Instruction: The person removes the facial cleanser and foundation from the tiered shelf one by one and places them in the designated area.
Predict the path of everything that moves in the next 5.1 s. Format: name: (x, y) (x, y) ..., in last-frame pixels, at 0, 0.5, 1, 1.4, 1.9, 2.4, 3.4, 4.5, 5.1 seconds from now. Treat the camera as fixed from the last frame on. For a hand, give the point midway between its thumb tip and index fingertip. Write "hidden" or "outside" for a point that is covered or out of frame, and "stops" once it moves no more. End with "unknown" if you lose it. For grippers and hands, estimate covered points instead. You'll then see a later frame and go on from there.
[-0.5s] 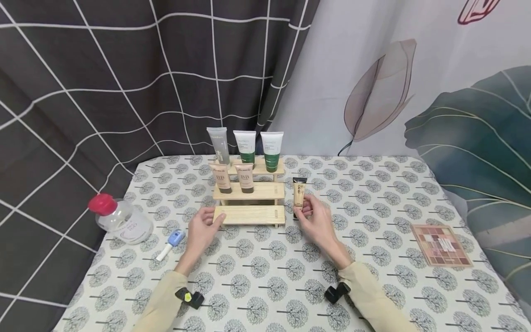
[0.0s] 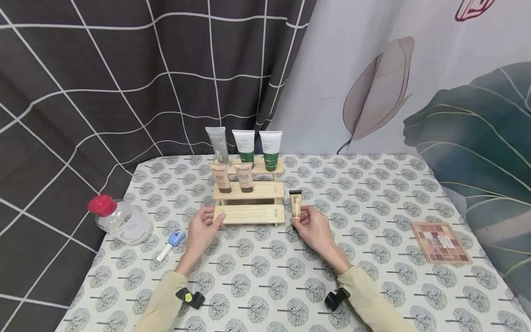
small gold foundation tube with black cap: (295, 205) (296, 210) (298, 215) (299, 222) stops
beige BB cream tube: (244, 178) (244, 178) (244, 178) (244, 178) (244, 178) (244, 176) (259, 174) (299, 181) (312, 189)
right hand: (299, 216) (300, 220) (303, 203) (289, 185) (261, 178) (251, 181) (264, 177) (305, 184) (318, 193)

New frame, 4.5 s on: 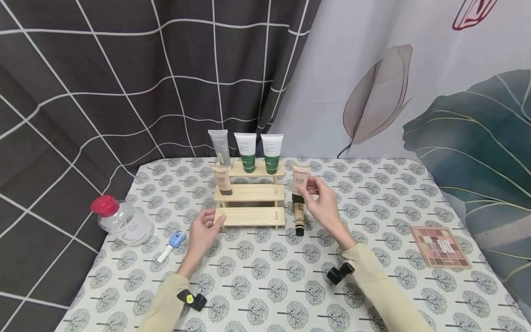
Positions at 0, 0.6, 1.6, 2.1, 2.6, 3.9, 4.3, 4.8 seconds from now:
beige BB cream tube: (300, 184) (312, 191) (319, 214) (321, 217) stops
right hand: (305, 187) (318, 195) (326, 218) (328, 219) (331, 210) (256, 183) (233, 179) (228, 180)

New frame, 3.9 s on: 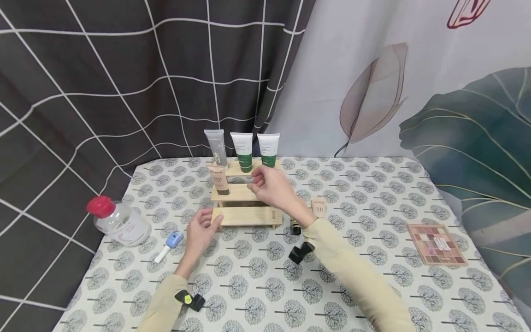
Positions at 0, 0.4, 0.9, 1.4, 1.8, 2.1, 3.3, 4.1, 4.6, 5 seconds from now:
beige BB cream tube: (219, 180) (219, 180) (219, 177) (226, 175) (241, 177) (251, 178) (302, 187) (330, 199) (340, 209) (343, 216)
right hand: (253, 183) (230, 179) (225, 180) (232, 177) (246, 179) (255, 181) (308, 189) (338, 199) (348, 208) (351, 215)

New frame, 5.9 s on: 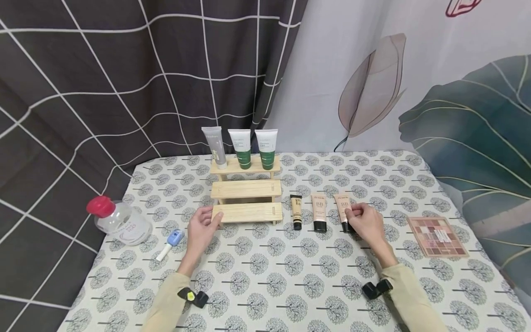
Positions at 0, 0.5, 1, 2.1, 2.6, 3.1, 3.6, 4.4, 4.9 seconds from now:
white and green facial cleanser tube: (266, 148) (266, 148) (266, 148) (266, 148) (267, 148) (271, 150) (286, 147) (298, 159) (296, 169)
right hand: (354, 212) (356, 207) (344, 185) (285, 153) (271, 154) (275, 155) (288, 154) (302, 165) (300, 173)

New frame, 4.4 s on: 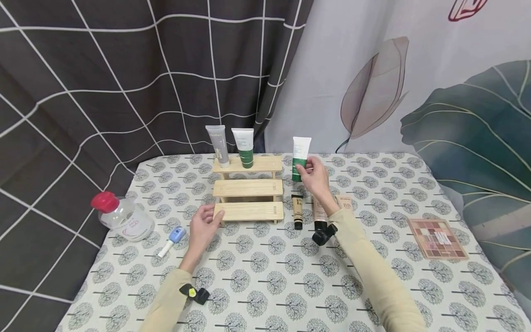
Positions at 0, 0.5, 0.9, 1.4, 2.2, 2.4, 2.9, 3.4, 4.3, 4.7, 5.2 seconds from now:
white and green facial cleanser tube: (300, 159) (298, 169) (296, 173) (294, 175) stops
white and green facial cleanser tube: (244, 147) (244, 147) (244, 147) (244, 147) (244, 147) (244, 147) (244, 147) (244, 147) (244, 146) (246, 145) (257, 145)
right hand: (304, 165) (302, 174) (300, 178) (301, 179) (305, 171) (303, 163) (290, 152) (269, 153) (249, 156) (250, 155) (260, 155)

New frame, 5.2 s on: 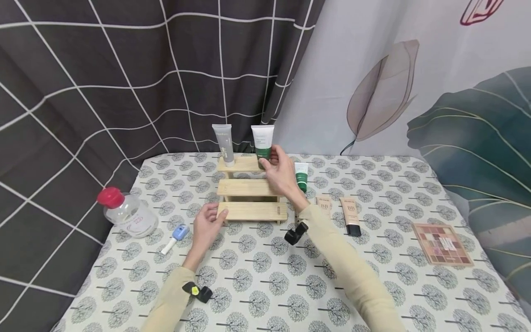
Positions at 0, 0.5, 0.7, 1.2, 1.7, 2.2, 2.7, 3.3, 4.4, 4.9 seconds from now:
white and green facial cleanser tube: (263, 145) (282, 143) (292, 143) (312, 145) (320, 155) (323, 169) (319, 174) (320, 177) stops
right hand: (265, 155) (284, 153) (293, 153) (313, 156) (324, 165) (327, 177) (324, 180) (327, 183) (315, 159) (283, 155)

